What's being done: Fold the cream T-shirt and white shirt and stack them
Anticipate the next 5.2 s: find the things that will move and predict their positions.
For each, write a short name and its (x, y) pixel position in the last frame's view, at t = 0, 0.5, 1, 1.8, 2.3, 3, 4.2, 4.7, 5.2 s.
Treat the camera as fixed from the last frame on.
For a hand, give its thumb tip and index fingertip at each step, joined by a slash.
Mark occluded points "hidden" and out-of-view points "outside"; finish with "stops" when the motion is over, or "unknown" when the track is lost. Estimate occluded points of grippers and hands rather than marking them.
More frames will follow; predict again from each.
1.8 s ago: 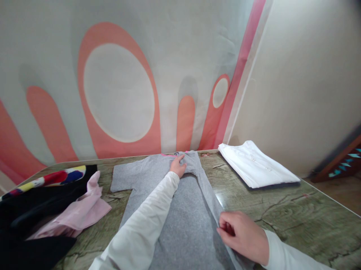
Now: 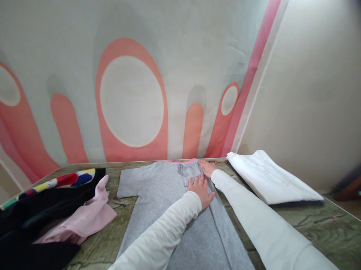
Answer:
gray T-shirt with pink collar: (192, 224) (185, 211) (187, 210) (187, 212) (187, 213) (187, 213) (186, 221) (187, 223) (187, 224)
left hand: (215, 193)/(208, 179) (183, 165)/(179, 165) (186, 174)/(188, 162) (201, 182)/(198, 173) (199, 180)/(195, 176) (194, 180)/(191, 175) (194, 181)/(193, 179) (190, 186)/(194, 184) (187, 186)/(190, 185)
right hand: (202, 166)/(197, 163) (203, 162)/(201, 160) (204, 162)/(203, 159) (203, 164)/(200, 163) (196, 168)/(193, 164) (191, 172)/(187, 166) (204, 184)/(202, 185) (207, 191)/(202, 187) (207, 194)/(202, 190)

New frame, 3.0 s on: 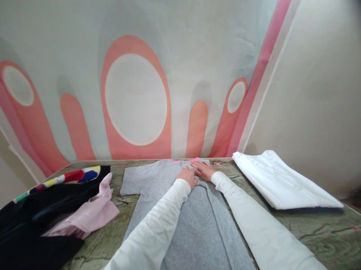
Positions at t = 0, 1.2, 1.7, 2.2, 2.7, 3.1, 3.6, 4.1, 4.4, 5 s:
gray T-shirt with pink collar: (189, 214) (187, 222) (188, 224) (189, 225) (187, 228) (183, 232) stops
left hand: (197, 179)/(194, 174) (197, 181)/(197, 179) (193, 186)/(197, 184) (190, 185)/(193, 184) (191, 183)/(193, 179) (193, 201)/(193, 185) (191, 200)/(191, 190) (191, 201)/(194, 187) (191, 201)/(194, 187) unknown
right hand: (194, 171)/(191, 165) (208, 184)/(206, 185) (210, 192)/(205, 188) (210, 195)/(205, 190) (209, 210)/(204, 195) (210, 238)/(204, 211) (211, 245)/(204, 217) outside/(199, 234) unknown

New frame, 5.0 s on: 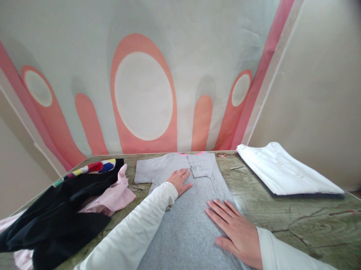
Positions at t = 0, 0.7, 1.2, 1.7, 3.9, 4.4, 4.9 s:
gray T-shirt with pink collar: (190, 210) (186, 208) (194, 205) (205, 202) (220, 200) (218, 197) (218, 189)

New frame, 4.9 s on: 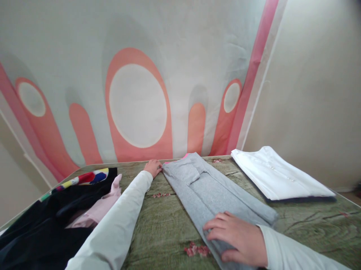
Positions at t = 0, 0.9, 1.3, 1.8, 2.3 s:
gray T-shirt with pink collar: (213, 197) (215, 187) (215, 186) (214, 193) (215, 194)
left hand: (161, 170)/(161, 169) (157, 176)/(157, 176) (153, 171)/(154, 172) (160, 175)/(159, 177) (160, 177)/(157, 177)
right hand: (225, 265)/(209, 243) (208, 227)/(200, 206) (209, 227)/(200, 206) (210, 249)/(201, 216) (211, 249)/(201, 217)

